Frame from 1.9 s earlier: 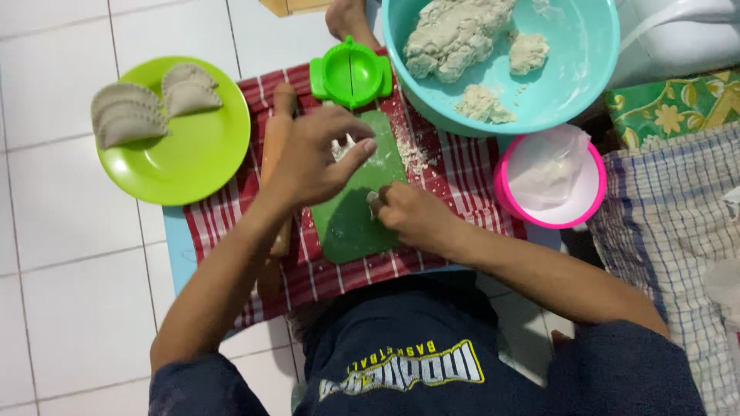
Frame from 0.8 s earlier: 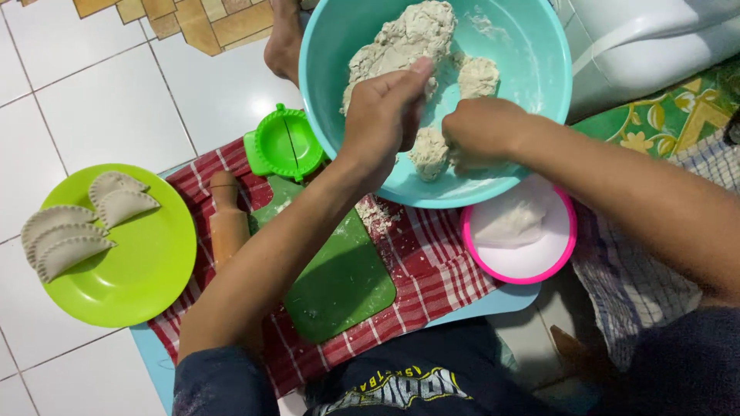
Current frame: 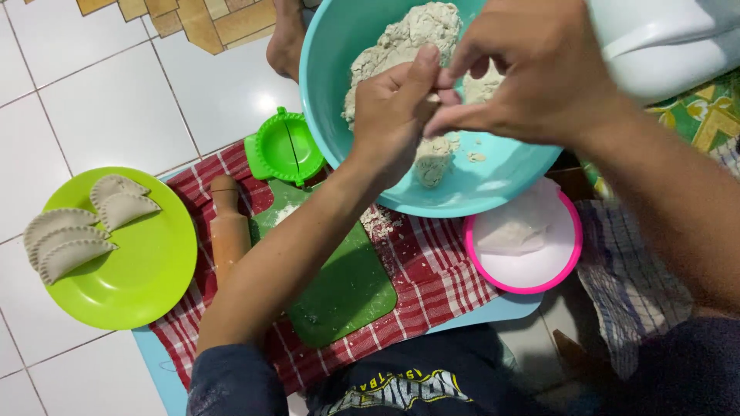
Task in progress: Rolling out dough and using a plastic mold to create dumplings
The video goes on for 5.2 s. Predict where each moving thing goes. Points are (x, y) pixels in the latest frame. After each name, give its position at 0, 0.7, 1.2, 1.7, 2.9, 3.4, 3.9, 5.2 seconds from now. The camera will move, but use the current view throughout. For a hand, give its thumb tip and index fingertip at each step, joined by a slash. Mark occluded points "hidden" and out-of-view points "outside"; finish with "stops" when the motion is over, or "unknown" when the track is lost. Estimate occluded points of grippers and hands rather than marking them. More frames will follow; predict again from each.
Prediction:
small piece of dough: hidden (414, 111) (416, 111) (414, 106) (398, 60) (387, 99) hidden (393, 105)
left hand: (427, 48)/(451, 86) (411, 51)/(432, 111) (419, 53)/(439, 103) (404, 48)/(436, 48) (416, 53)/(426, 39) (399, 57)/(412, 80) (381, 44)/(406, 64) (397, 70)/(415, 56)
right hand: (420, 117)/(460, 75) (477, 115)/(482, 125) (495, 117)/(492, 130) (438, 81)/(459, 70) (429, 92)/(441, 105) (453, 144)/(456, 136) (465, 119)/(455, 102) (469, 56)/(470, 41)

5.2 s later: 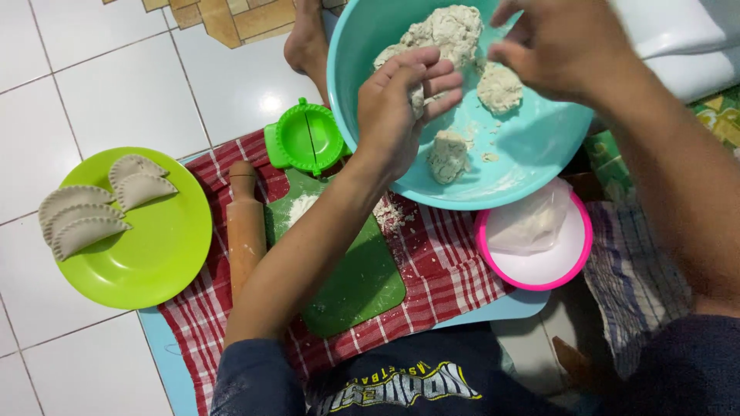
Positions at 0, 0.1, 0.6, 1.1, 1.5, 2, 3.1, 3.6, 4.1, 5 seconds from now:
small piece of dough: (416, 101) (417, 98) hidden hidden hidden hidden hidden (310, 260) (325, 244) hidden
left hand: (424, 66)/(440, 55) (423, 60)/(439, 47) (353, 30)/(376, 99) (393, 74)/(451, 118) (398, 59)/(423, 73) (345, 33)/outside (329, 185)/(346, 152) (324, 244)/(324, 219) (344, 227)/(336, 206) (285, 222)/(317, 251)
right hand: (490, 59)/(492, 44) (464, 61)/(476, 55) (441, 51)/(445, 46) (438, 76)/(436, 92) (452, 36)/(465, 102) (385, 143)/(356, 107) (324, 244)/(277, 167) (314, 278)/(302, 265) (325, 254)/(324, 231) (322, 281)/(313, 266)

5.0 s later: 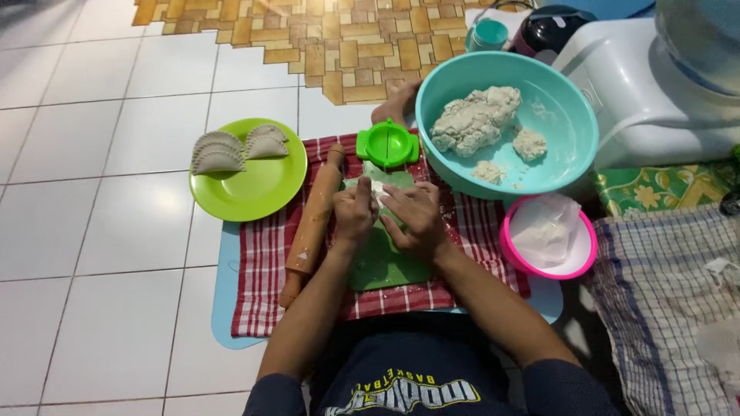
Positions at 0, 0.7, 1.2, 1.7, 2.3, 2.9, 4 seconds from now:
pink bowl with flour bag: (548, 237) (548, 237) (545, 234) (544, 263) (535, 262) stops
large teal basin of dough: (506, 125) (506, 125) (506, 125) (506, 125) (506, 125) (500, 129) (499, 146)
left hand: (364, 174)/(377, 207) (363, 178)/(368, 186) (371, 184)/(377, 198) (382, 190)/(382, 205) (402, 199)/(398, 215) (451, 179)/(451, 183) (408, 181)/(410, 165)
right hand: (380, 216)/(379, 198) (406, 211)/(406, 208) (499, 251)/(516, 249) (490, 271)/(509, 277) (486, 264)/(510, 270) (512, 195)/(510, 200) (448, 244)/(446, 230)

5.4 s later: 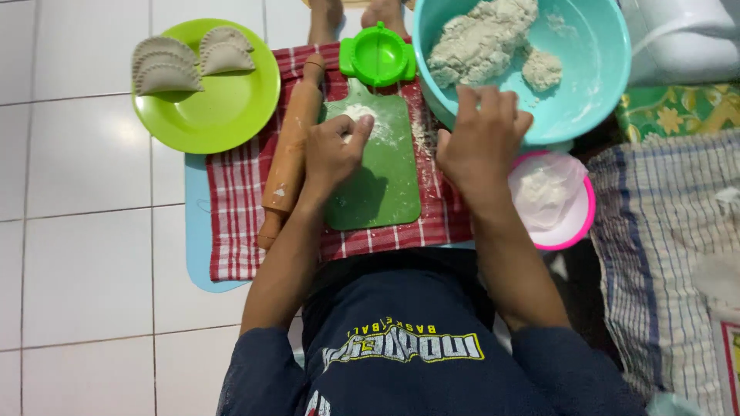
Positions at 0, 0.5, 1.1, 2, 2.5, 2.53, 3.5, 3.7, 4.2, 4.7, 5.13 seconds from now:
small piece of dough: hidden (349, 143) (351, 146) hidden hidden hidden (370, 133) (371, 134) (377, 144) (391, 150) (402, 154)
left hand: (369, 118)/(357, 145) (375, 125)/(364, 146) (377, 128)/(362, 149) (339, 112)/(350, 133) (323, 102)/(343, 123) (320, 102)/(344, 130) (369, 124)/(379, 115) (364, 126)/(381, 121) (373, 133)/(383, 128) (387, 139)/(390, 146) (381, 142)/(380, 136)
right hand: (444, 133)/(457, 98) (484, 127)/(473, 124) (399, 147)/(398, 140) (376, 147)/(375, 143) (382, 143)/(381, 132) (383, 142)/(382, 131) (366, 144)/(372, 114) (368, 141)/(370, 121) (366, 143)/(368, 127) (377, 142)/(369, 115) (385, 139)/(390, 156)

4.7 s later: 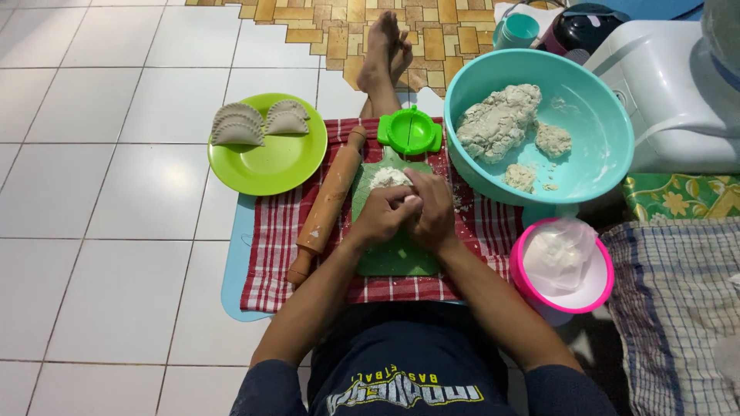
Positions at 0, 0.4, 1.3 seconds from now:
left hand: (417, 194)/(418, 201) (412, 195)/(411, 191) (403, 189)/(405, 194)
right hand: (409, 195)/(404, 173) (415, 195)/(417, 210) (418, 201)/(423, 182)

